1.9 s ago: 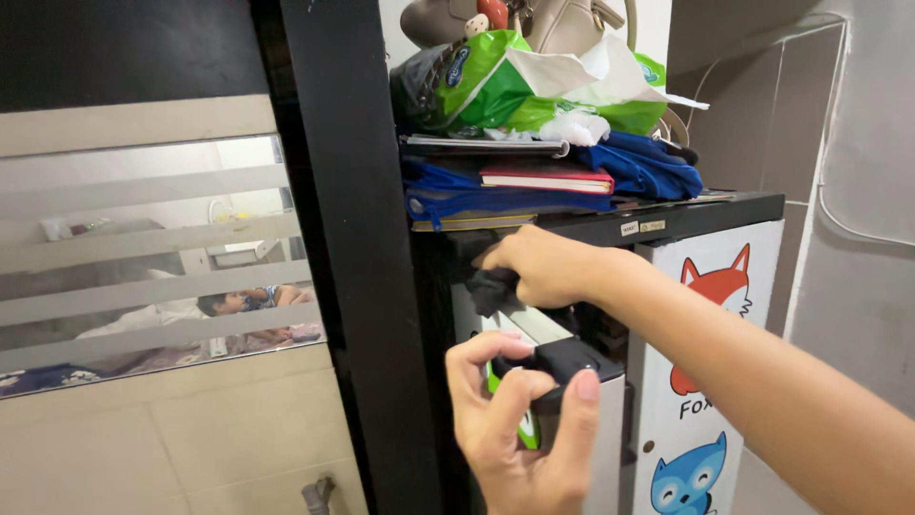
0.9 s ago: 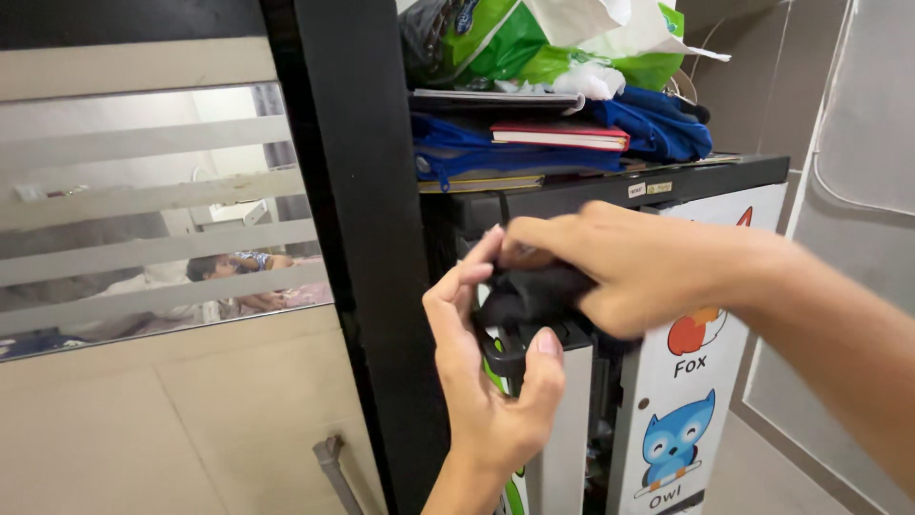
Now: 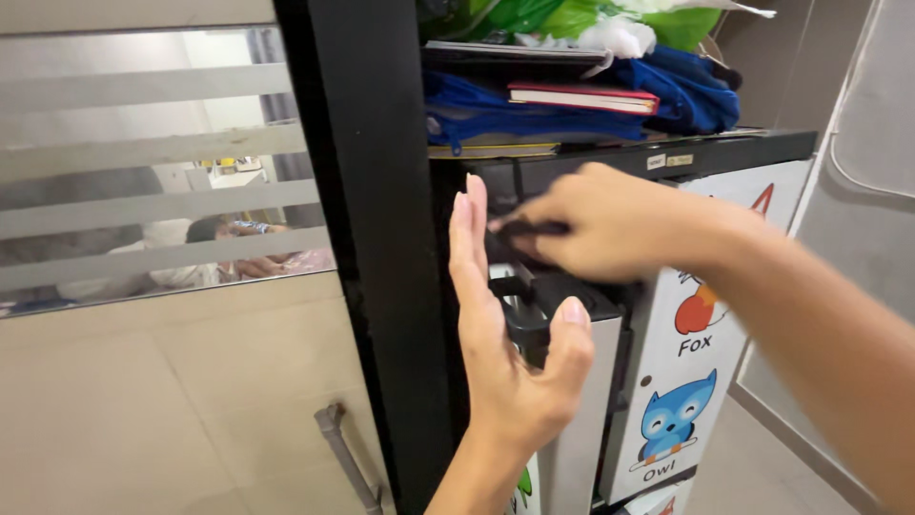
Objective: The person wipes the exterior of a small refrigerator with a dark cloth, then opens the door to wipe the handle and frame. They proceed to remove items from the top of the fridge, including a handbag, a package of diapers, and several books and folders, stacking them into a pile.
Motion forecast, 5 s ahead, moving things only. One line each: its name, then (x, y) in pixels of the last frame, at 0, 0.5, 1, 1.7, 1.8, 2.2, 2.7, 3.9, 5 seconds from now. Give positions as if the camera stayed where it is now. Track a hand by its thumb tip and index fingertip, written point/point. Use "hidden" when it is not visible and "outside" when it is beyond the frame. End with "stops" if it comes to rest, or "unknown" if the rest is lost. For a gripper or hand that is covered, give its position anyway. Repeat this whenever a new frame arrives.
dark cloth: (532, 246) (507, 213) (636, 261) (728, 315) (747, 304) (725, 257) (724, 254) outside (848, 172)
white cabinet door with frog picture: (550, 443) (544, 430) (533, 421) (546, 392) (547, 392) (601, 340) (648, 325) (609, 295) (626, 286)
white cabinet door with fox picture: (696, 336) (696, 336) (696, 336) (696, 336) (696, 336) (696, 336) (727, 323) (863, 326) (876, 294)
left hand: (567, 312)/(463, 207) (572, 319)/(465, 209) (624, 309)/(510, 194) (647, 312)/(548, 193) (649, 313)/(574, 193) (708, 272)/(706, 210) (726, 194)/(723, 185) (689, 176)/(665, 143) outside
right hand: (528, 251)/(517, 238) (510, 224)/(495, 214) (684, 229)/(596, 220) (768, 304)/(665, 274) (770, 281)/(691, 254) (730, 220)/(694, 166) (716, 221)/(679, 163) outside (829, 163)/(807, 149)

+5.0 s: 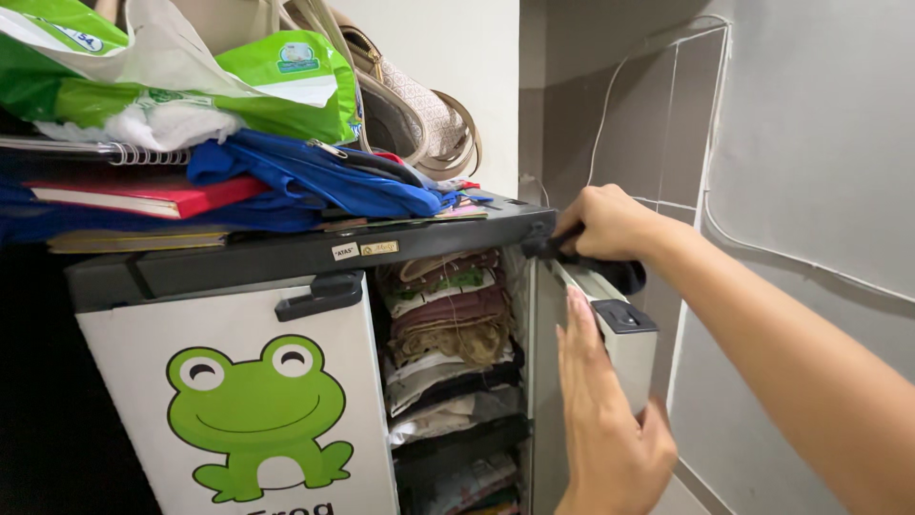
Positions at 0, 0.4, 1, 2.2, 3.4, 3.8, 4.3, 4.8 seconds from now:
dark cloth: (593, 262) (648, 309) (595, 266) (671, 339) (680, 214) (604, 267) (658, 299) (641, 281)
white cabinet door with fox picture: (593, 415) (595, 410) (598, 405) (595, 394) (590, 407) (593, 416) (594, 401) (590, 393)
left hand: (638, 395)/(571, 303) (645, 393)/(573, 300) (649, 401)/(575, 306) (648, 409)/(567, 307) (660, 404)/(586, 308) (652, 400)/(583, 304) (645, 404)/(571, 303) (634, 400)/(568, 301)
right hand: (572, 253)/(556, 236) (608, 283)/(579, 259) (586, 262)/(568, 250) (612, 290)/(596, 272) (711, 208)/(668, 196) (570, 251)/(553, 235) (618, 263)/(586, 260) (597, 252)/(567, 245)

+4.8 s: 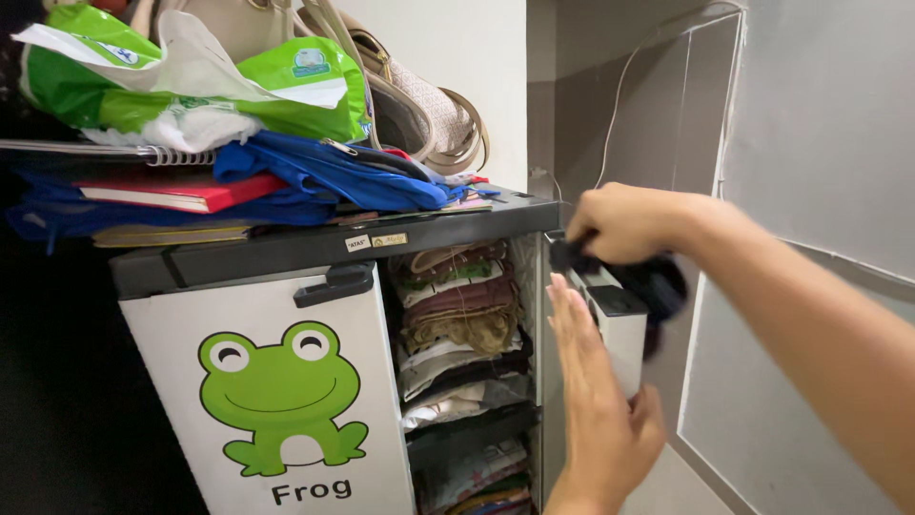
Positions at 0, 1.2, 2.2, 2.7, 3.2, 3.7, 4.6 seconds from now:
dark cloth: (639, 279) (560, 297) (514, 306) (485, 313) (483, 315) (489, 316) (489, 329)
white cabinet door with frog picture: (282, 422) (282, 422) (282, 422) (221, 422) (195, 396) (219, 417) outside
white cabinet door with fox picture: (593, 386) (583, 415) (425, 426) (353, 422) (338, 398) (374, 411) (450, 496)
left hand: (632, 390)/(566, 298) (603, 392)/(543, 311) (439, 338)/(403, 272) (397, 319)/(387, 266) (383, 301)/(368, 282) (388, 294)/(376, 285) (399, 287)/(383, 279)
right hand: (597, 253)/(570, 247) (616, 315)/(548, 303) (535, 276)/(490, 248) (515, 285)/(479, 252) (512, 297)/(479, 264) (515, 295)/(481, 262) (503, 283)/(479, 245)

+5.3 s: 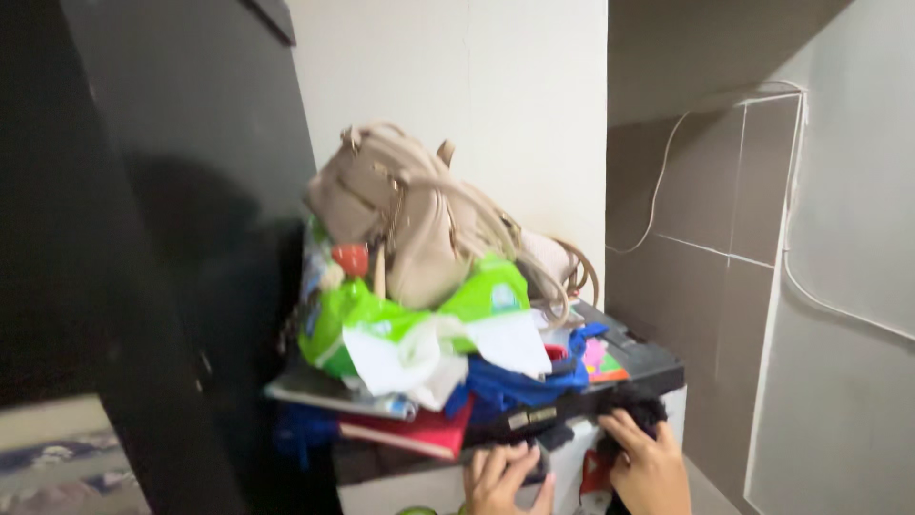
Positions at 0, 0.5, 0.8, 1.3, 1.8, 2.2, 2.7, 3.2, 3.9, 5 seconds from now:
dark cloth: (629, 429) (641, 439) (644, 460) (666, 412) (629, 372) (613, 366) (636, 334) stops
beige handbag with charm: (407, 222) (407, 222) (407, 222) (407, 222) (407, 222) (407, 222) (393, 237) (409, 208) (652, 309) (674, 468)
left hand: (546, 477)/(534, 453) outside/(536, 486) outside/(538, 481) (538, 501)/(537, 496) (539, 504)/(537, 511) (540, 511)/(535, 513) (559, 514)/(552, 493) (400, 436)/(382, 345) (372, 247)/(443, 276) (609, 319)/(552, 251)
right hand: (632, 459)/(606, 419) (641, 483)/(607, 447) (650, 471)/(615, 439) (714, 408)/(686, 378) (659, 379)/(650, 348) (622, 353)/(615, 332) (419, 239)/(460, 229) (447, 191)/(459, 192) outside/(879, 197) (869, 468)/(782, 370)

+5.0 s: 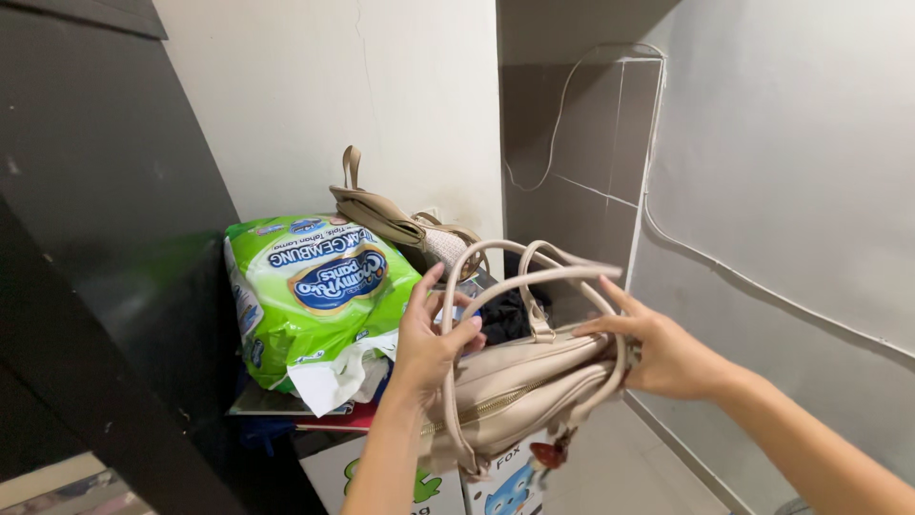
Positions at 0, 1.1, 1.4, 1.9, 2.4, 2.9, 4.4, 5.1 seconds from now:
beige handbag with charm: (522, 393) (568, 490) (547, 489) (498, 473) (449, 470) (432, 462) (431, 446) (438, 496)
small beige backpack: (422, 236) (422, 236) (422, 236) (422, 236) (422, 236) (422, 236) (467, 173) (623, 268)
left hand: (477, 321)/(443, 268) (528, 384)/(512, 359) (512, 363)/(495, 366) (465, 374)/(465, 363) (397, 329)/(398, 311) (381, 305)/(369, 301) (370, 323)/(367, 306) (409, 338)/(383, 301)
right hand: (609, 381)/(576, 334) (528, 367)/(541, 358) (524, 381)/(532, 363) (476, 374)/(479, 353) (420, 349)/(433, 331) (437, 277)/(441, 258) (528, 150)/(526, 155) (705, 221)/(702, 222)

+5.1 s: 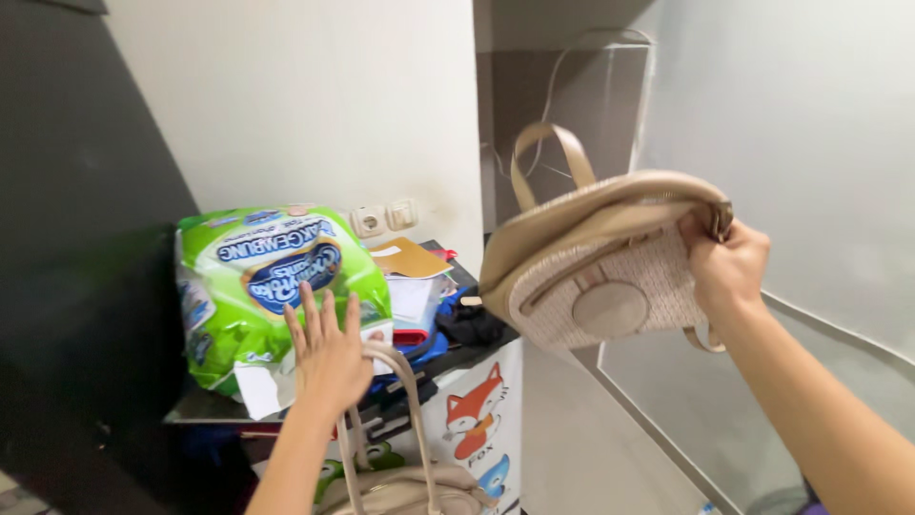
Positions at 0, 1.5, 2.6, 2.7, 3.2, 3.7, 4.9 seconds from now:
beige handbag with charm: (407, 494) outside outside outside outside outside outside
small beige backpack: (600, 265) (643, 498) outside outside outside outside outside
left hand: (376, 333)/(350, 294) (587, 409)/(586, 355) (521, 475)/(537, 420) (511, 477)/(531, 426) outside outside outside
right hand: (687, 218)/(683, 219) (705, 485)/(707, 471) (549, 491)/(540, 464) (539, 492)/(531, 467) outside/(484, 514) outside outside

